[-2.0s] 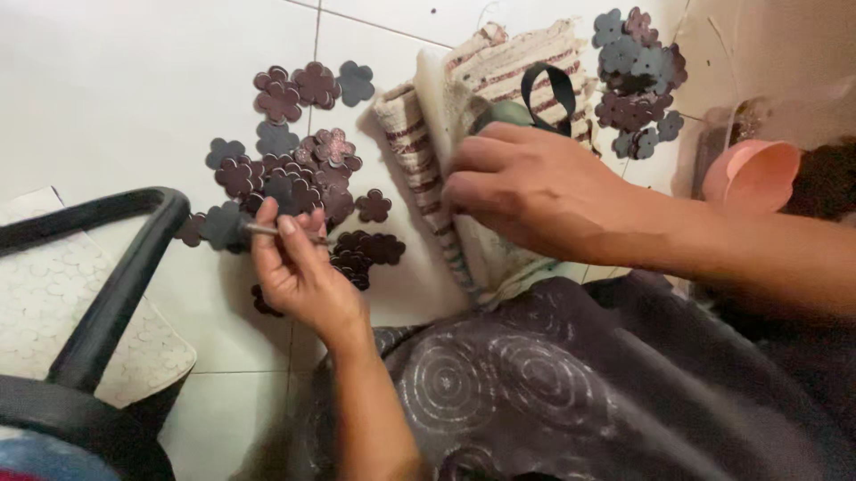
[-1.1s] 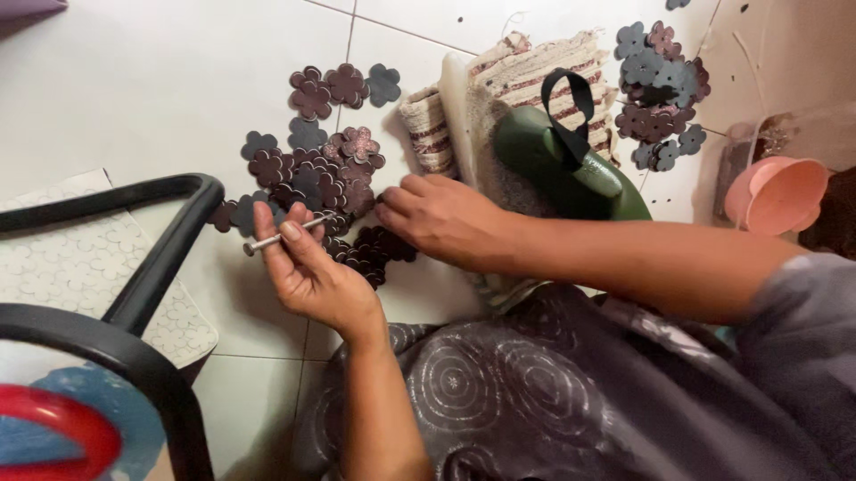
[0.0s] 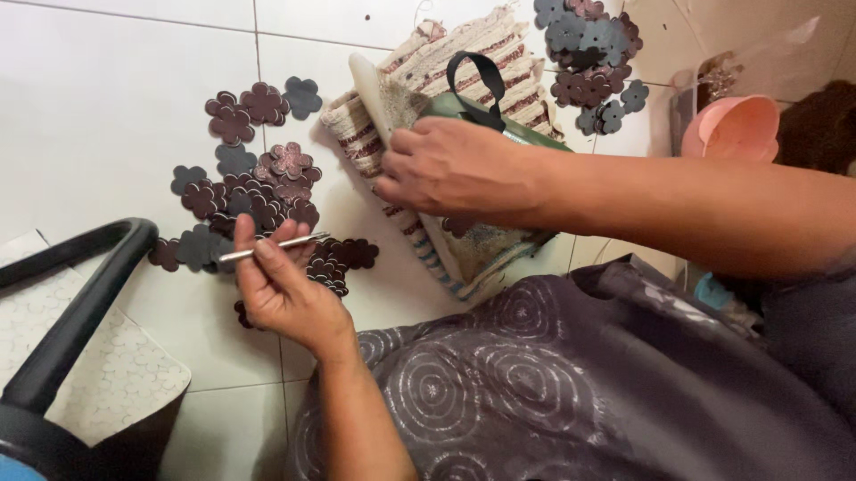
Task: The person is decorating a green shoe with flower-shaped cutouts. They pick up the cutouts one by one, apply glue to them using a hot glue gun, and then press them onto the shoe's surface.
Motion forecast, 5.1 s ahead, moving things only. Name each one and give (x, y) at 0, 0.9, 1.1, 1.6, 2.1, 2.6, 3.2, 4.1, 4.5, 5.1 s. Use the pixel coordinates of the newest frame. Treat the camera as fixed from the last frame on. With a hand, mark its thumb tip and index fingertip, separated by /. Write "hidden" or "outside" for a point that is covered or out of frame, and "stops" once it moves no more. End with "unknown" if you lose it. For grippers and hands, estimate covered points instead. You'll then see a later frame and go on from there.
green shoe last with black strap: (502, 130) (533, 150) (530, 152) (531, 152) (532, 154) outside (511, 147) (501, 144) (530, 168) (509, 175)
thin metal hole punch: (272, 247) (375, 193) (379, 189) (389, 191) (414, 188) (431, 167) hidden hidden (412, 169) (371, 169)
left hand: (262, 245)/(244, 219) (397, 190)/(367, 161) (400, 190)/(371, 159) (405, 187)/(390, 162) (422, 186)/(422, 169) (429, 171)/(430, 153) (432, 171)/(433, 148) (434, 168)/(433, 147) (426, 171)/(417, 155) (389, 163)/(385, 148)
right hand: (433, 197)/(412, 180) (547, 211)/(567, 128) (544, 214)/(566, 129) (545, 213)/(564, 131) (546, 231)/(581, 128) (674, 283)/(766, 98) (564, 249)/(572, 117) (544, 237)/(554, 125) (566, 243)/(576, 139) (554, 240)/(548, 147)

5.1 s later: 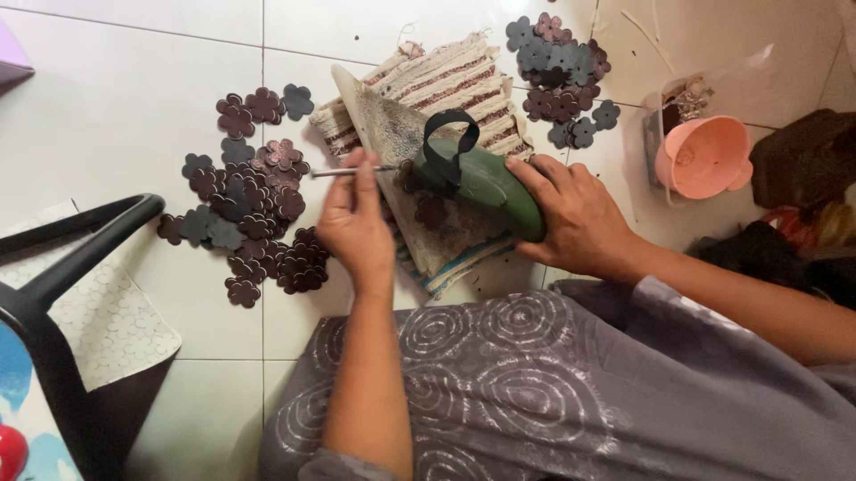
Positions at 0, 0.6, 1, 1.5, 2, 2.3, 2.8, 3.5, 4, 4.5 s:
green shoe last with black strap: (481, 184) (506, 155) (506, 159) (506, 160) (502, 159) (536, 126) (471, 200) (640, 102) (517, 182) (503, 220)
thin metal hole punch: (353, 170) (396, 214) (395, 213) (402, 213) (423, 219) (433, 213) (436, 208) (440, 200) (428, 198) (372, 195)
left hand: (369, 166)/(367, 153) (412, 213)/(408, 199) (412, 213)/(411, 202) (417, 215)/(418, 208) (430, 220)/(429, 206) (427, 215)/(429, 199) (433, 214)/(430, 202) (442, 208)/(435, 194) (429, 205)/(426, 195) (382, 197)/(385, 185)
right hand: (523, 247)/(513, 158) (527, 236)/(542, 147) (525, 239)/(542, 147) (524, 239)/(543, 148) (523, 235)/(540, 143) (570, 259)/(589, 161) (527, 274)/(517, 177) (568, 274)/(570, 205) (548, 265)/(548, 163) (543, 279)/(531, 196)

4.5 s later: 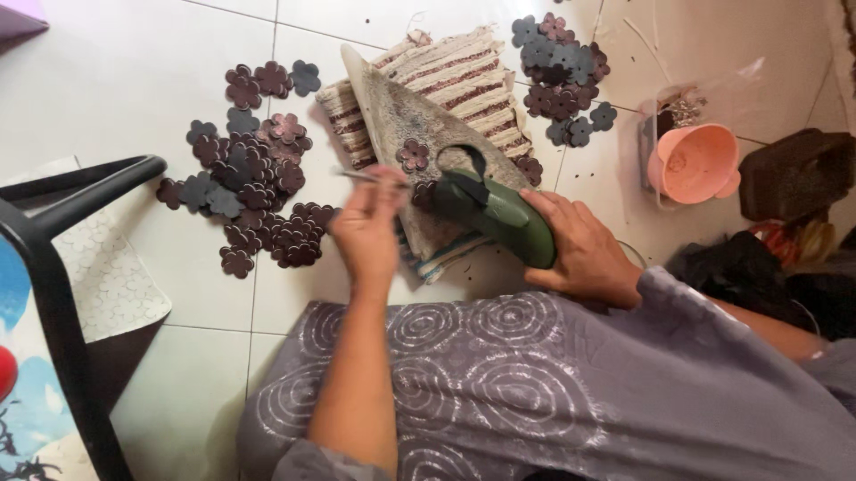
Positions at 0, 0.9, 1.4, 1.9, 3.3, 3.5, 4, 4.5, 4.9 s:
green shoe last with black strap: (498, 214) (506, 163) (552, 98) stops
thin metal hole punch: (372, 178) (324, 186) (316, 183) (312, 182) (207, 176) (210, 181) (237, 178) (260, 178) (264, 178)
brown flower cutout: (425, 195) (425, 195) (433, 199) (418, 168) hidden hidden hidden hidden hidden
left hand: (381, 181)/(385, 169) (342, 203)/(333, 199) (332, 186)/(325, 182) (324, 183)/(319, 174) (224, 173)/(220, 164) (229, 174)/(226, 167) (260, 174)/(254, 166) (283, 176)/(276, 166) (285, 175)/(277, 166)
right hand: (532, 274)/(526, 191) (523, 230)/(539, 147) (476, 206)/(449, 178) (431, 183)/(427, 158) (322, 270)/(302, 234) (330, 278)/(317, 259) (439, 141)/(439, 95) (414, 154)/(414, 127) (449, 216)/(451, 196)

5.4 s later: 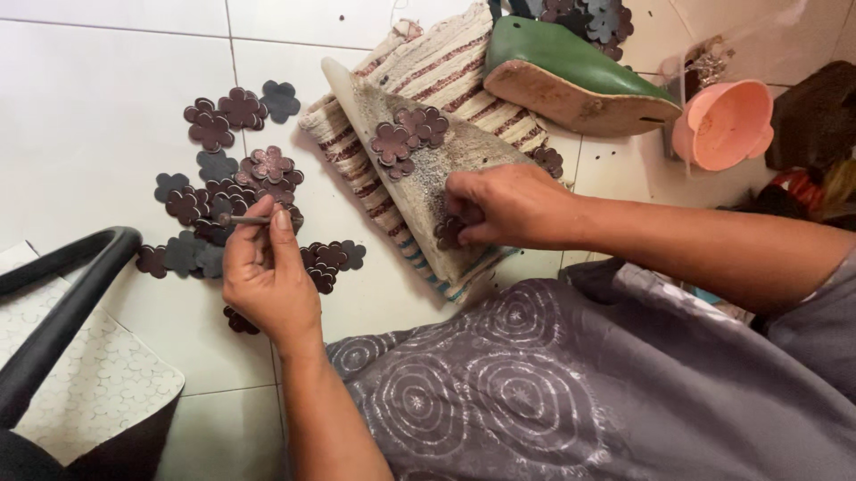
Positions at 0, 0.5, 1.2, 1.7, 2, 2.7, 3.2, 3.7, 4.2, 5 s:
thin metal hole punch: (251, 219) (256, 219) (262, 216) (258, 218) (262, 219) (262, 219) (265, 219) (262, 220) (265, 222) (274, 221)
brown flower cutout: hidden (394, 154) (438, 201) stops
brown flower cutout: (391, 143) (391, 143) (391, 143) (391, 143) (393, 160) (415, 169) stops
brown flower cutout: hidden hidden hidden hidden hidden hidden (437, 133) (487, 169) (510, 209) (490, 231)
right hand: (465, 243)/(466, 210) (401, 157)/(396, 127) (435, 180)/(428, 154) (439, 162)/(424, 110) (412, 172)/(397, 142) (429, 166)/(424, 149) (451, 151)/(441, 123) (506, 178)/(499, 163) (524, 207)/(518, 193) (499, 233)/(486, 220)

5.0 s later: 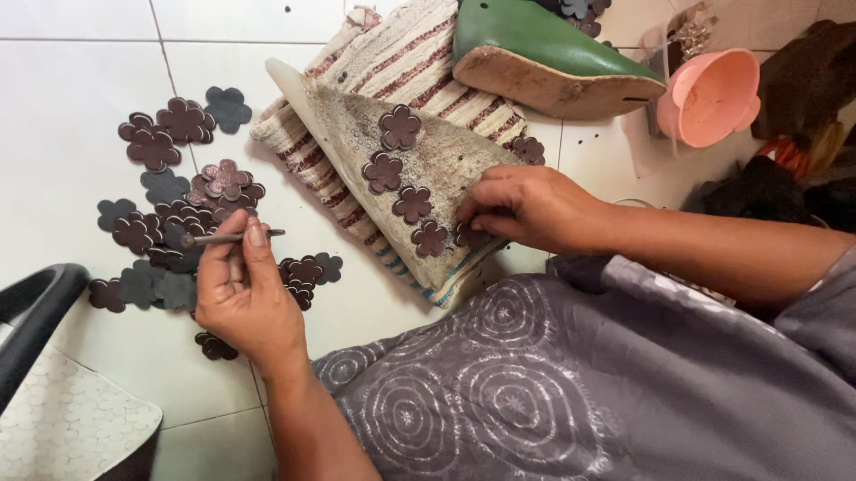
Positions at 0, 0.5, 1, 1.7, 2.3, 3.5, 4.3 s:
green shoe last with black strap: (548, 57) (548, 57) (548, 57) (548, 57) (530, 55) (516, 114) (513, 106)
thin metal hole punch: (234, 238) (229, 237) (221, 241) (228, 239) (254, 230) (331, 193) (362, 168)
brown flower cutout: (399, 127) (399, 128) (517, 137) (497, 215) (497, 207) stops
left hand: (251, 230)/(239, 217) (251, 229)/(240, 216) (242, 232)/(230, 217) (249, 232)/(235, 217) (274, 223)/(257, 204) (346, 184)/(336, 168) (371, 166)/(366, 153)
right hand: (480, 229)/(465, 217) (412, 140)/(408, 108) (529, 140)/(525, 132) (507, 211)/(499, 193) (554, 100)/(575, 14) (536, 163)/(556, 87) (548, 163)/(547, 63)

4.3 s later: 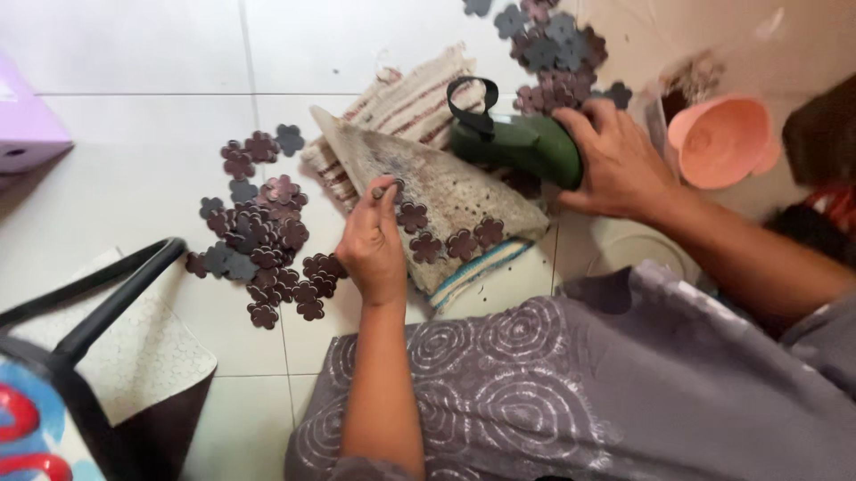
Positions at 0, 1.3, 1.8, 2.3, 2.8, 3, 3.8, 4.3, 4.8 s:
green shoe last with black strap: (519, 147) (456, 163) (426, 185) (470, 183) (471, 186) (490, 152) (500, 155) stops
thin metal hole punch: (383, 191) (399, 164) (394, 165) (388, 167) (321, 201) (371, 209) (391, 217) (392, 217) (407, 214)
left hand: (390, 190)/(387, 180) (402, 179)/(398, 162) (403, 183)/(401, 163) (392, 178)/(387, 162) (329, 200)/(328, 183) (378, 209)/(376, 193) (406, 214)/(404, 209) (406, 214)/(401, 206) (418, 212)/(411, 202)
right hand: (559, 198)/(555, 111) (494, 258)/(476, 150) (498, 257)/(487, 160) (531, 235)/(509, 139) (525, 238)/(504, 147) (528, 224)/(523, 138) (529, 230)/(538, 143) stops

